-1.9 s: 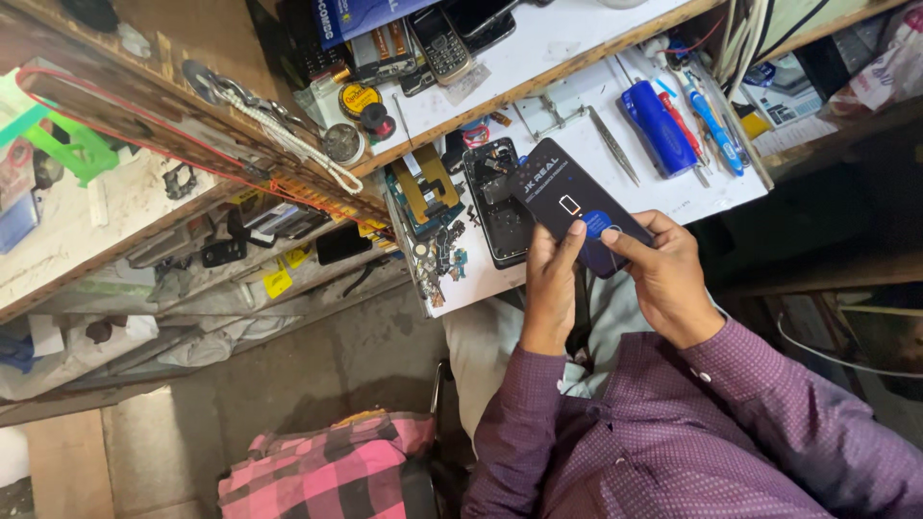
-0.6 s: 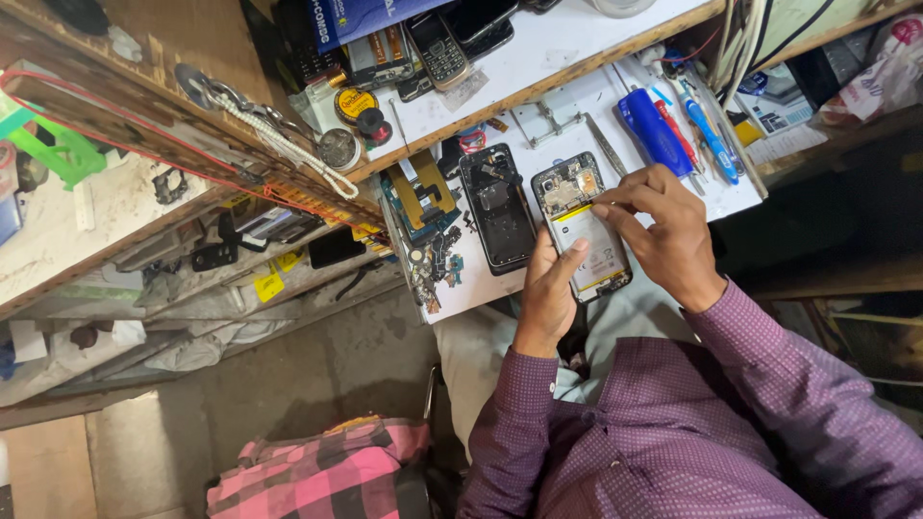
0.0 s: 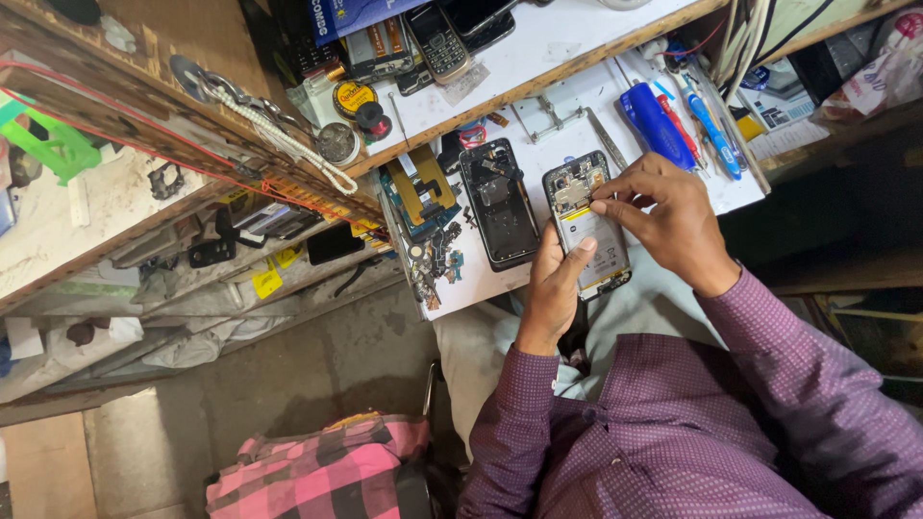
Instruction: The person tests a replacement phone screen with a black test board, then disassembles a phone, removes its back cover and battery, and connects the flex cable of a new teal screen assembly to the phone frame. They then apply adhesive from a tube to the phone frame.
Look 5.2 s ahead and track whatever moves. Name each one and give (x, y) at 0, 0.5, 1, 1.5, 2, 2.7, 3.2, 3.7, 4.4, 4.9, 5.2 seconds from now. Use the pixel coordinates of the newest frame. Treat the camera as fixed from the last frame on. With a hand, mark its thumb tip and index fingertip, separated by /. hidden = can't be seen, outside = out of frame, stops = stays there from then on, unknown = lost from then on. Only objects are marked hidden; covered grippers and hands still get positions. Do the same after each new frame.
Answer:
phone frame: (587, 225) (589, 227) (583, 224) (572, 223) (569, 220) (572, 222) (574, 221) (575, 226) (524, 227) (544, 226) (571, 237)
silver phone battery with yellow edge: (594, 247) (596, 247) (592, 244) (582, 241) (576, 243) (574, 247) (577, 249) (592, 252) (583, 177) (586, 165) (586, 165)
left hand: (590, 241)/(586, 206) (590, 242)/(588, 210) (584, 240)/(579, 204) (568, 234)/(569, 190) (546, 226)/(572, 195) (541, 228)/(572, 205) (542, 229)/(577, 207) (538, 223)/(580, 198) (479, 224)/(517, 184) (521, 227)/(536, 194) (553, 235)/(564, 207)
right hand: (598, 207)/(599, 192) (601, 208)/(609, 198) (602, 204)/(609, 181) (609, 278)/(604, 221) (602, 289)/(577, 244) (601, 289)/(566, 243) (600, 286)/(545, 230) (611, 267)/(573, 246) (617, 180)/(605, 165) (602, 217)/(602, 187) (591, 239)/(586, 197)

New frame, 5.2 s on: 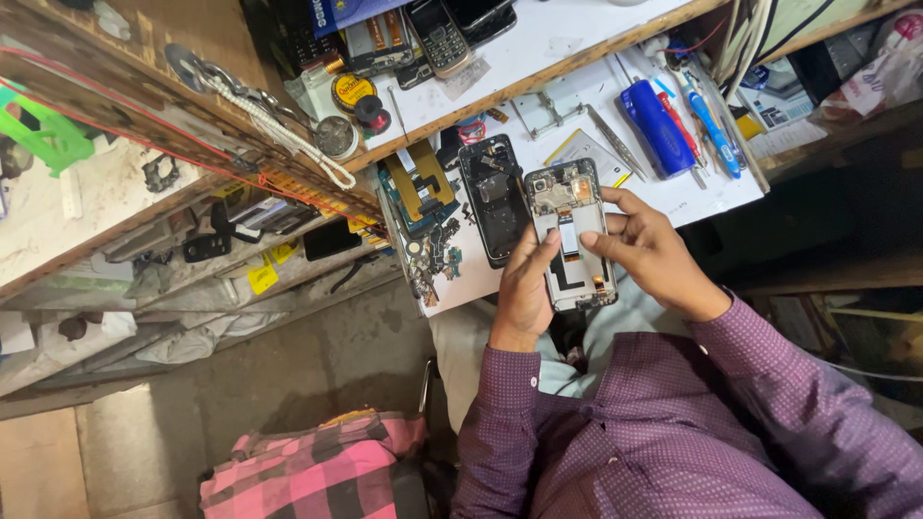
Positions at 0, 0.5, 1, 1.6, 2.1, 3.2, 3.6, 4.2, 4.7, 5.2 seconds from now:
phone frame: (570, 235) (575, 239) (578, 241) (576, 244) (587, 239) (607, 208) (599, 271) stops
left hand: (551, 232)/(562, 204) (558, 227)/(553, 218) (561, 226)/(555, 219) (558, 227)/(548, 228) (575, 230)/(568, 216) (573, 248)/(564, 222) (566, 234)/(556, 198) (570, 229)/(561, 217) (562, 231)/(557, 219) (560, 234)/(556, 219)
right hand: (589, 237)/(585, 194) (592, 245)/(592, 205) (591, 248)/(590, 207) (589, 252)/(587, 208) (604, 244)/(597, 201) (640, 191)/(639, 162) (647, 238)/(611, 246) (611, 272)/(600, 262) (608, 277)/(597, 261) (609, 280)/(601, 264)

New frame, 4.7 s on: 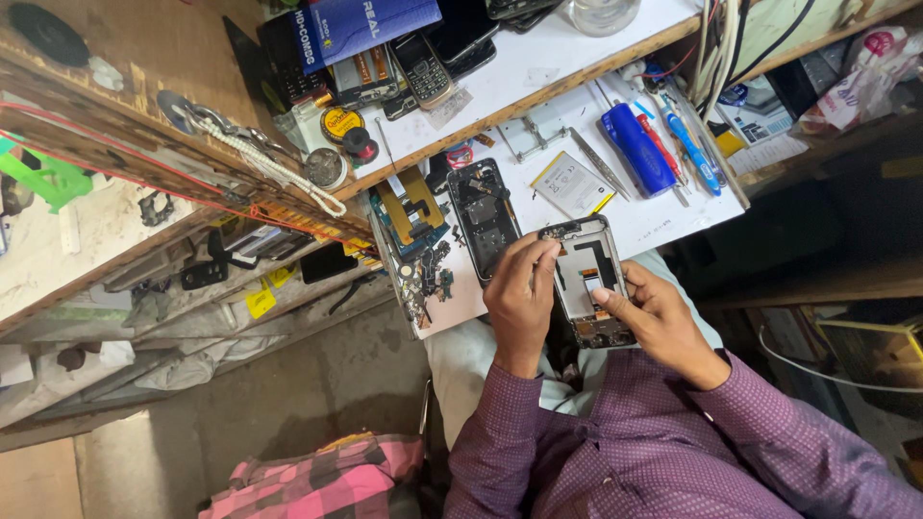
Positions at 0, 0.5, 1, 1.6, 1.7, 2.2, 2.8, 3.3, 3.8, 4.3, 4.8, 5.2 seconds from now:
phone frame: (590, 283) (590, 282) (589, 285) (593, 281) (593, 281) (590, 279) (602, 298) (578, 264) (597, 277) (575, 278) (556, 266) (551, 264)
left hand: (551, 250)/(545, 239) (550, 253)/(545, 239) (547, 256)/(543, 243) (543, 251)/(540, 243) (545, 249)/(539, 239) (552, 256)/(546, 246) (555, 266)/(531, 229) (515, 255)/(523, 253) (525, 276)/(608, 258) (530, 275)/(582, 253) (515, 271)/(566, 238) (512, 273)/(558, 234)
right hand: (600, 294)/(589, 278) (600, 296)/(593, 281) (598, 297)/(593, 277) (600, 294)/(601, 282) (601, 293)/(598, 279) (602, 290)/(596, 274) (604, 304)/(591, 295) (653, 235)/(621, 205) (627, 239)/(603, 184) (577, 288)/(573, 252) (577, 319)/(573, 287) (569, 339)/(569, 281)

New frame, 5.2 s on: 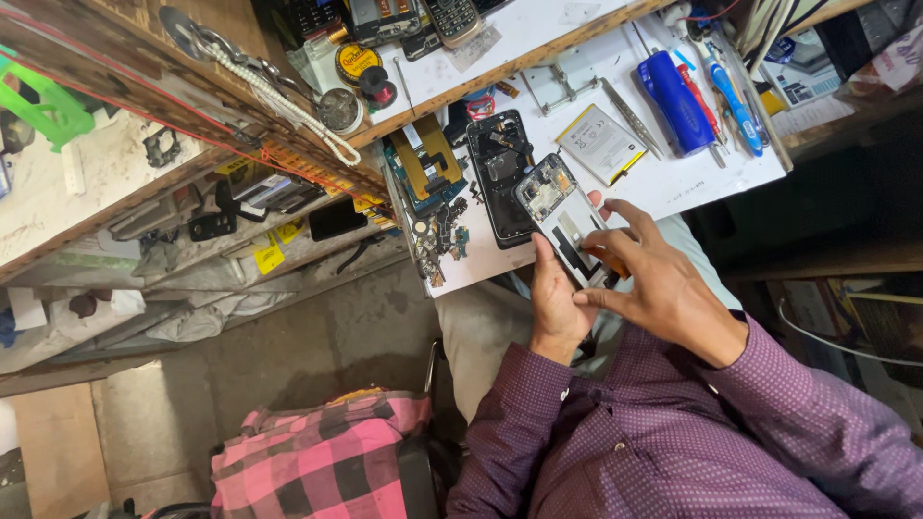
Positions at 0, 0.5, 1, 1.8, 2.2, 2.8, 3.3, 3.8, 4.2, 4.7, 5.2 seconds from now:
phone frame: (570, 226) (569, 227) (572, 224) (582, 236) (588, 240) (605, 245) (609, 236) (612, 235) (609, 228) (624, 198) (642, 171)
teal-backed phone screen with flex cable: hidden hidden (516, 213) (519, 218) (519, 219) (528, 234) (551, 231) (568, 238) (569, 241) (575, 233) (505, 180)
left hand: (529, 234)/(579, 196) (526, 235)/(575, 195) (532, 237)/(568, 201) (525, 239)/(546, 209) (519, 239)/(541, 207) (512, 235)/(534, 205) (583, 270)/(563, 211) (625, 283)/(578, 209) (623, 272)/(577, 213) (618, 265)/(578, 209) (527, 206)/(511, 190)
right hand: (584, 303)/(588, 245) (587, 296)/(588, 244) (587, 295)/(625, 208) (599, 311)/(639, 225) (606, 316)/(647, 229) (625, 321)/(669, 229) (626, 311)/(672, 219) (634, 309)/(676, 217) (632, 305)/(673, 212) (648, 285)/(707, 179) (661, 248)/(711, 155)

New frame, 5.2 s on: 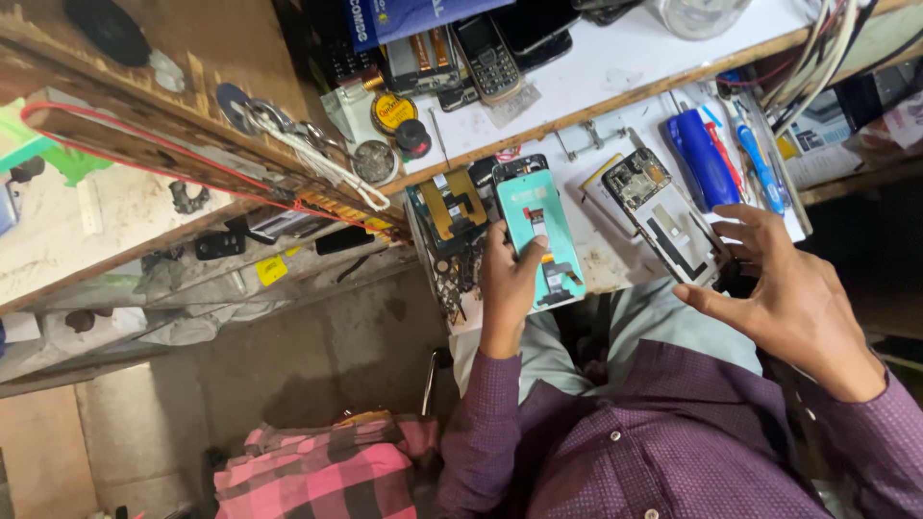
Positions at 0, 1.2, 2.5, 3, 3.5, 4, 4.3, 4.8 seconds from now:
phone frame: (663, 221) (604, 228) (557, 239) (584, 236) (581, 235) (589, 239) (583, 245) (599, 225)
teal-backed phone screen with flex cable: (539, 239) (524, 213) stops
blue screen package: (425, 14) (425, 14) outside (599, 188) (588, 186) (599, 168) (588, 199) (593, 201)
left hand: (543, 240)/(527, 222) (525, 210)/(574, 170) (486, 222)/(551, 166) (513, 214)/(578, 164) (529, 216)/(595, 166) (526, 217)/(584, 167) (526, 218)/(581, 165) (572, 205)/(592, 172)
right hand: (680, 298)/(733, 211) (637, 301)/(660, 214) outside (664, 226)/(647, 191) (609, 259)/(565, 209) (644, 254)/(610, 181) (627, 270)/(583, 207) (618, 271)/(617, 204)

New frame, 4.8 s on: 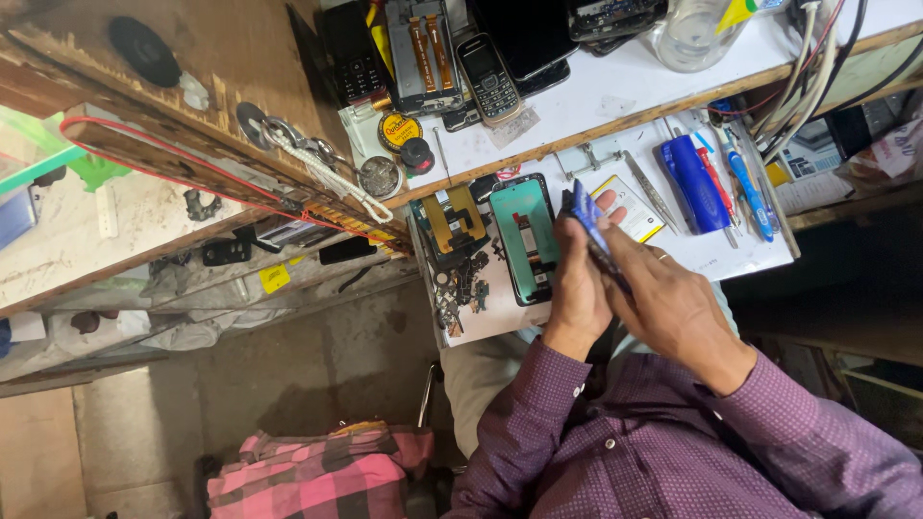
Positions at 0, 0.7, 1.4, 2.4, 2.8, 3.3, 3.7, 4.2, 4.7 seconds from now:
phone frame: (593, 242) (637, 260) (622, 280) (649, 217) stops
teal-backed phone screen with flex cable: (528, 238) (528, 238) (528, 238) (536, 233) (538, 234) (540, 234) (566, 241) (583, 249) (582, 247)
blue screen package: (588, 219) (615, 284) (608, 304) (629, 243) stops
left hand: (569, 223)/(589, 191) (607, 272)/(603, 251) (590, 301)/(579, 271) (540, 257)/(491, 229) (521, 255)/(503, 246) (521, 252)/(504, 244) (536, 269)/(521, 256) (555, 247)/(543, 225) (558, 247)/(545, 226)
right hand: (613, 288)/(612, 223) (629, 284)/(648, 220) (621, 303)/(629, 238) (605, 271)/(602, 246) (578, 292)/(554, 253) (581, 283)/(554, 245) (586, 253)/(581, 214) (586, 260)/(578, 234) (581, 261)/(574, 234)

